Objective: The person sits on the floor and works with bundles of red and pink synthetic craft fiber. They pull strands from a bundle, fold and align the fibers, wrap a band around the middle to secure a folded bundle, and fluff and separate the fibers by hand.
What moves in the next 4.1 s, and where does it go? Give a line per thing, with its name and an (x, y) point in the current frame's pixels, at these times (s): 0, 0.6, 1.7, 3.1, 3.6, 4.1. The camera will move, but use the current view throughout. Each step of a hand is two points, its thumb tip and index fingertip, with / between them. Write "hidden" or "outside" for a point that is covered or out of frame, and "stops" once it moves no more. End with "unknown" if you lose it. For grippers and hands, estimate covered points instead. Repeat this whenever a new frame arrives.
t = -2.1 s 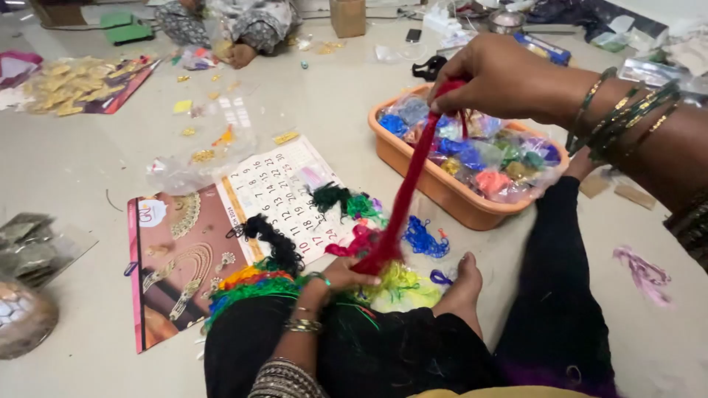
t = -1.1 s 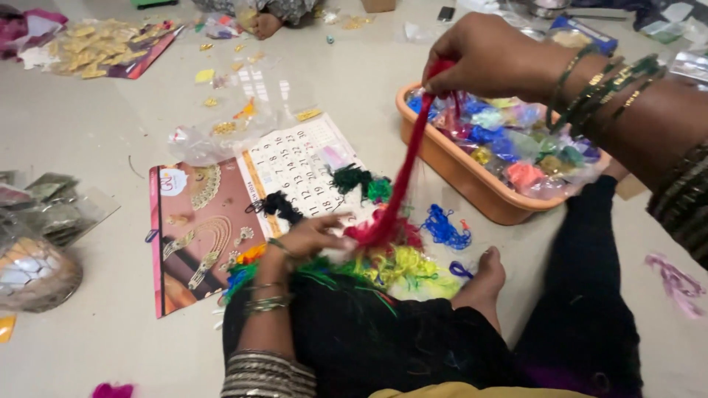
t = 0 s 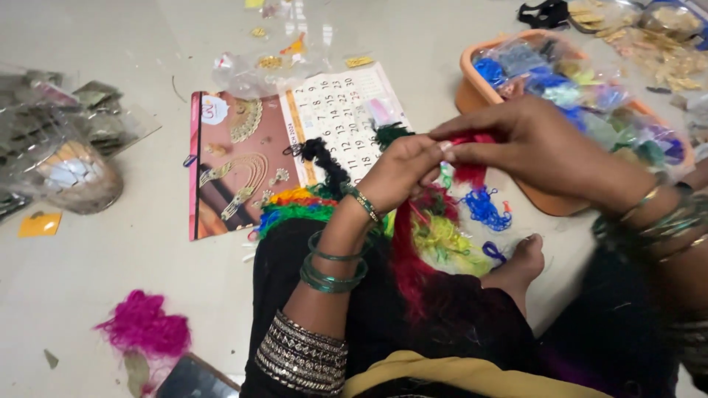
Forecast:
red fiber bundle: (418, 182) (478, 108) (455, 150) (549, 190) (483, 171) (485, 158)
left hand: (441, 146)/(448, 166) (404, 185)/(408, 191) (481, 175)/(484, 140) (394, 200)/(394, 168) (510, 140)/(513, 157) (450, 182)/(450, 206)
right hand: (454, 158)/(433, 130) (569, 31)/(561, 28) (468, 132)/(462, 112) (551, 84)/(544, 100) (532, 91)/(525, 118) (578, 122)/(552, 105)

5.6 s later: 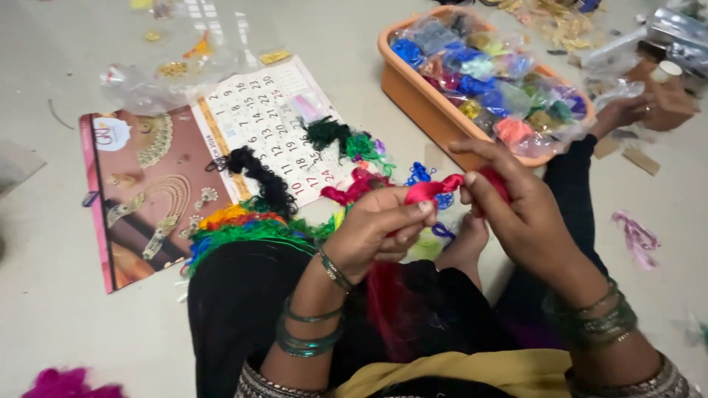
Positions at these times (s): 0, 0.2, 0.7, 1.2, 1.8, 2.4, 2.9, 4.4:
red fiber bundle: (426, 192) (433, 204) (458, 187) (443, 199) (413, 216) (405, 210) (406, 217) (429, 205)
left hand: (421, 201)/(429, 219) (431, 220)/(437, 216) (408, 220)/(425, 225) (377, 216)/(387, 221) (397, 188)/(429, 209) (395, 191)/(407, 214) (420, 236)/(427, 236) (414, 208)/(420, 206)
right hand: (473, 179)/(455, 163) (494, 182)/(466, 172) (587, 126)/(559, 117) (566, 180)/(541, 155) (466, 232)/(445, 219) (434, 218)/(412, 206) (426, 231)/(415, 233) (453, 197)/(442, 196)

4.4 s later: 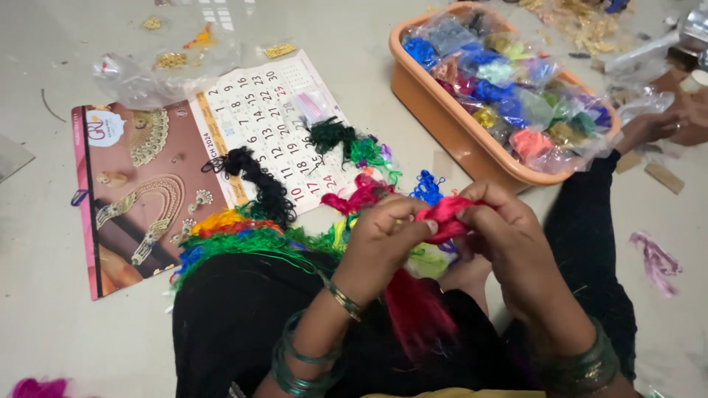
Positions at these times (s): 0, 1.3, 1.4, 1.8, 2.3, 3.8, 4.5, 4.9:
red fiber bundle: (441, 219) (438, 227) (438, 219) (438, 216) (430, 221) (484, 214) (472, 239) (459, 229)
left hand: (424, 221)/(431, 219) (444, 242)/(455, 244) (441, 232)/(451, 242) (429, 220)/(445, 227) (422, 235)/(419, 228) (479, 248)/(492, 241) (444, 247)/(449, 262) (414, 286)/(419, 225)
right hand: (468, 211)/(456, 209) (454, 224)/(451, 204) (451, 222)/(448, 204) (468, 231)/(458, 208) (477, 223)/(465, 204) (548, 192)/(523, 171) (518, 240)/(499, 217) (485, 220)/(495, 201)

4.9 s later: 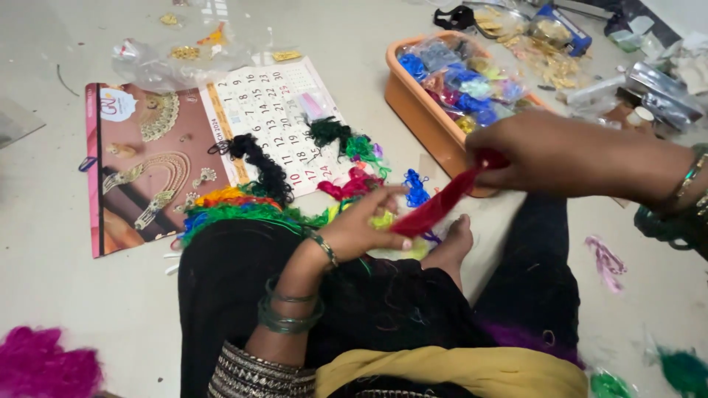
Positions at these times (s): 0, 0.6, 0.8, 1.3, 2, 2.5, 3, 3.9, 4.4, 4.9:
red fiber bundle: (448, 197) (419, 173) (433, 161) (417, 190) (429, 194) (488, 200) (450, 223) (462, 198) (487, 226) (459, 205)
left hand: (407, 248)/(412, 199) (402, 203)/(400, 195) (395, 230)/(381, 194) (428, 198)/(437, 209) (375, 201)/(377, 224) (391, 231)/(390, 198) (460, 201)/(463, 193) (437, 215)/(442, 203) (474, 225)/(468, 148) (420, 221)/(421, 220)
right hand: (472, 182)/(480, 171) (443, 159)/(439, 152) (463, 128)/(457, 120) (453, 172)/(448, 164) (502, 199)/(487, 172) (512, 179)/(512, 165) (479, 190)/(480, 182) (499, 189)/(513, 185) (500, 192)/(505, 183) (498, 200)/(506, 197)

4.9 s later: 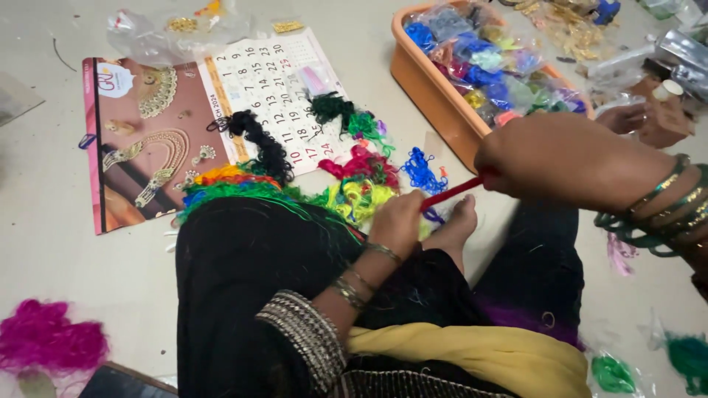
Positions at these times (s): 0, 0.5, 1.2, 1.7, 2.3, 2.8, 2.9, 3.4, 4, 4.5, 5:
red fiber bundle: (454, 191) (453, 213) (461, 214) (436, 210) (458, 198) (450, 182) (451, 184) (442, 207) (420, 188) (390, 244) (407, 193)
left hand: (416, 207)/(417, 206) (484, 209)/(494, 175) (493, 206)/(492, 166) (413, 217)/(415, 243) (384, 251)/(388, 207) (429, 209)/(429, 203) (407, 213)/(405, 210) (444, 231)/(449, 155) (375, 204)/(372, 225) (379, 193)/(391, 201) (393, 186)/(414, 209)
right hand: (490, 188)/(499, 184) (485, 195)/(474, 180) (490, 183)/(474, 162) (493, 206)/(480, 186) (522, 183)/(494, 160) (512, 189)/(491, 165) (507, 187)/(482, 159) (465, 199)/(444, 183) (493, 184)/(479, 159) (431, 246)/(413, 225) (434, 190)/(436, 188)

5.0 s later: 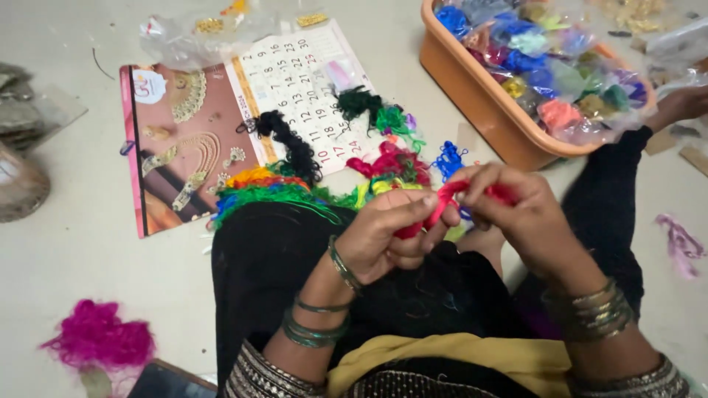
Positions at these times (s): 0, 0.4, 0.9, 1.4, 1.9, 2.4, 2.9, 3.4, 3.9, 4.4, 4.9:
red fiber bundle: (441, 201) (431, 205) (436, 205) (437, 193) (440, 185) (446, 193) (444, 192) (453, 199) (451, 206) (441, 194) (451, 193)
left hand: (425, 196)/(448, 220) (419, 192)/(443, 212) (439, 217)/(438, 222) (437, 198)/(442, 185) (436, 186)/(427, 181) (436, 194)/(440, 189) (431, 195)/(439, 194) (442, 199)/(450, 193) (445, 205)/(450, 216) (435, 196)/(443, 190) (445, 201)/(445, 190)
right hand: (471, 196)/(473, 193) (458, 218)/(427, 214) (449, 222)/(443, 220) (443, 211)/(452, 192) (446, 200)/(463, 191) (455, 200)/(459, 193) (469, 198)/(455, 197) (480, 201)/(467, 204) (461, 209)/(446, 204) (488, 190)/(479, 190) (481, 197)/(478, 183)

